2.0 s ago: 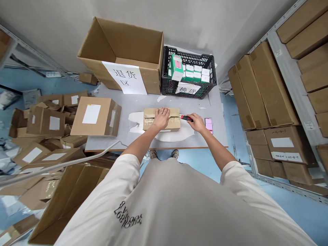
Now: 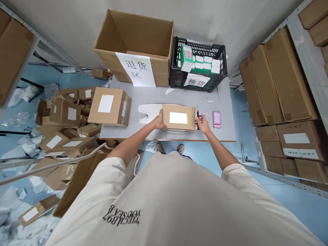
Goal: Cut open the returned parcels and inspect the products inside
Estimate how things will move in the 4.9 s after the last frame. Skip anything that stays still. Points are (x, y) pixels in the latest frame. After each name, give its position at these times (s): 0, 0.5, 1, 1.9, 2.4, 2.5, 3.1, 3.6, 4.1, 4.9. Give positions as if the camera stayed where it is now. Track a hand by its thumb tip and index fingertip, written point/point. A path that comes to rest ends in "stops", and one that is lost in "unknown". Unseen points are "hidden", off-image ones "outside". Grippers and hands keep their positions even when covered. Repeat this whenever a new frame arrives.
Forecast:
small taped cardboard parcel: (178, 118) (181, 116) (181, 110) (179, 109) (180, 109) (180, 109) (181, 110) (180, 109) (179, 109) (175, 111)
red and black utility knife: (198, 116) (204, 107) (194, 107) (177, 107) (176, 106) (176, 106) (200, 107) (212, 112) (207, 112) (202, 121)
left hand: (168, 127)/(161, 109) (168, 112)/(164, 103) (167, 111)/(168, 105) (168, 113)/(167, 105) (168, 114)/(170, 104) (167, 114)/(169, 104) (167, 114)/(169, 105) (180, 117)/(182, 108) (185, 119)/(186, 110) (179, 121)/(182, 112)
right hand: (196, 117)/(198, 117) (202, 106)/(202, 106) unknown

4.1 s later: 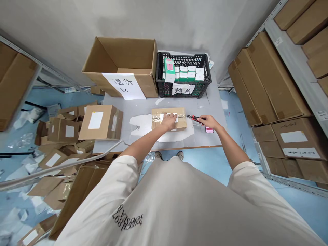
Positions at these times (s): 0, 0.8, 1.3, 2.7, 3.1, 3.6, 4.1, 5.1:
red and black utility knife: (196, 119) (192, 129) (196, 124) (189, 123) (201, 117) (177, 111) (179, 117) (183, 113)
left hand: (175, 128)/(176, 118) (169, 130)/(172, 121) (168, 119)/(172, 114) (168, 121)/(172, 112) (169, 120)/(172, 112) (166, 131)/(167, 121) (157, 124)/(157, 121) (175, 130)/(172, 115)
right hand: (197, 119)/(198, 122) (189, 128)/(190, 130) (194, 123)/(196, 125) (189, 126)/(188, 123) (201, 119)/(202, 114) (178, 115)/(177, 111) (178, 120)/(178, 116) (181, 117)/(183, 115)

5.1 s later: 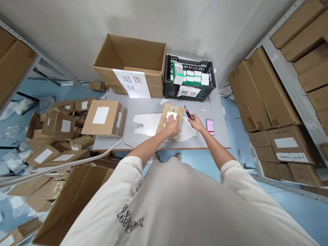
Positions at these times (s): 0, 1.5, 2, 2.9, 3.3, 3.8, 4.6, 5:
small taped cardboard parcel: (170, 120) (164, 121) (165, 121) (165, 121) (165, 122) (165, 122) (167, 123) (174, 127)
red and black utility knife: (188, 114) (188, 121) (193, 127) (190, 126) (190, 126) (190, 125) (186, 122) (193, 118)
left hand: (179, 130)/(177, 116) (172, 133)/(176, 123) (173, 132)/(176, 123) (170, 121)/(174, 113) (172, 121)/(173, 113) (173, 120)/(173, 114) (158, 134)/(154, 118) (164, 127)/(161, 117)
right hand: (186, 118)/(188, 116) (189, 121)/(188, 122) (189, 127)/(192, 129) (190, 128)/(189, 127) (189, 128)/(188, 125) (192, 126)/(191, 122) (184, 124)/(185, 123) (192, 121)/(192, 120)

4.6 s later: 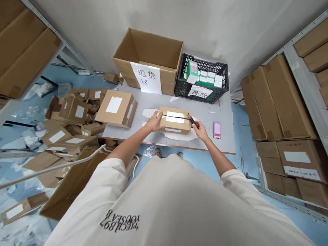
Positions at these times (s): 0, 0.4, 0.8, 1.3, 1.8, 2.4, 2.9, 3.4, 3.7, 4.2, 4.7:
small taped cardboard parcel: (175, 120) (181, 125) (182, 121) (181, 119) (181, 118) (181, 121) (183, 119) (183, 116) (183, 114) (182, 119) (183, 121)
red and black utility knife: (193, 122) (201, 118) (201, 120) (201, 123) (207, 130) hidden hidden (206, 134) stops
left hand: (164, 129)/(163, 113) (171, 124)/(169, 114) (169, 120)/(168, 114) (169, 127)/(167, 121) (164, 129)/(165, 124) (166, 123)/(166, 119) (169, 119)/(169, 111) (169, 120)/(169, 112) (169, 121)/(170, 115) (170, 129)/(170, 120) (173, 132)/(172, 131)
right hand: (192, 123)/(192, 122) (200, 120)/(200, 120) (200, 121)/(200, 122) (200, 125)/(201, 126) (204, 130)/(206, 132) (196, 123)/(197, 123) (194, 120)/(199, 115) (203, 104)/(202, 103) (189, 108)/(191, 106) (189, 114)/(188, 112) (187, 118)/(190, 107)

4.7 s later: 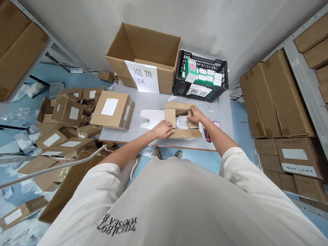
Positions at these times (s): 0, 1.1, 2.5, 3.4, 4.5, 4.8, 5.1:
green and white product box: hidden hidden (178, 126) (173, 126) (220, 96) (210, 111) (207, 110)
left hand: (173, 133)/(172, 132) (170, 132)/(172, 110) (169, 130)/(172, 110) (169, 130)/(172, 110) (165, 130)/(170, 109) (166, 123)/(169, 109) (166, 120)/(167, 110)
right hand: (187, 119)/(190, 107) (207, 119)/(211, 111) (184, 126)/(184, 125) (176, 130)/(172, 123) (224, 93)/(235, 86) (211, 109)/(217, 103) (207, 109)/(212, 105)

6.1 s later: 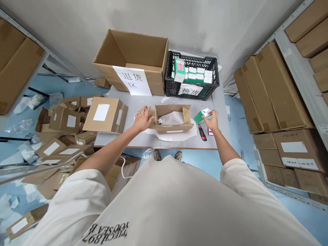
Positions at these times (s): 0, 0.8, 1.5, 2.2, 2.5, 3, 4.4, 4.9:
small taped cardboard parcel: (172, 119) (174, 120) (176, 119) (176, 119) (175, 120) (157, 113) (141, 110) (138, 108)
left hand: (154, 117)/(150, 106) (163, 127)/(161, 116) (160, 123)/(162, 117) (161, 120)/(164, 118) (165, 129)/(169, 127) (149, 127)/(156, 119) (140, 121)/(146, 115) (173, 117)/(178, 113)
right hand: (204, 117)/(208, 113) (184, 127)/(185, 117) (183, 123)/(186, 105) (187, 119)/(190, 109) (187, 122)/(190, 121) (171, 116)/(173, 115) unknown

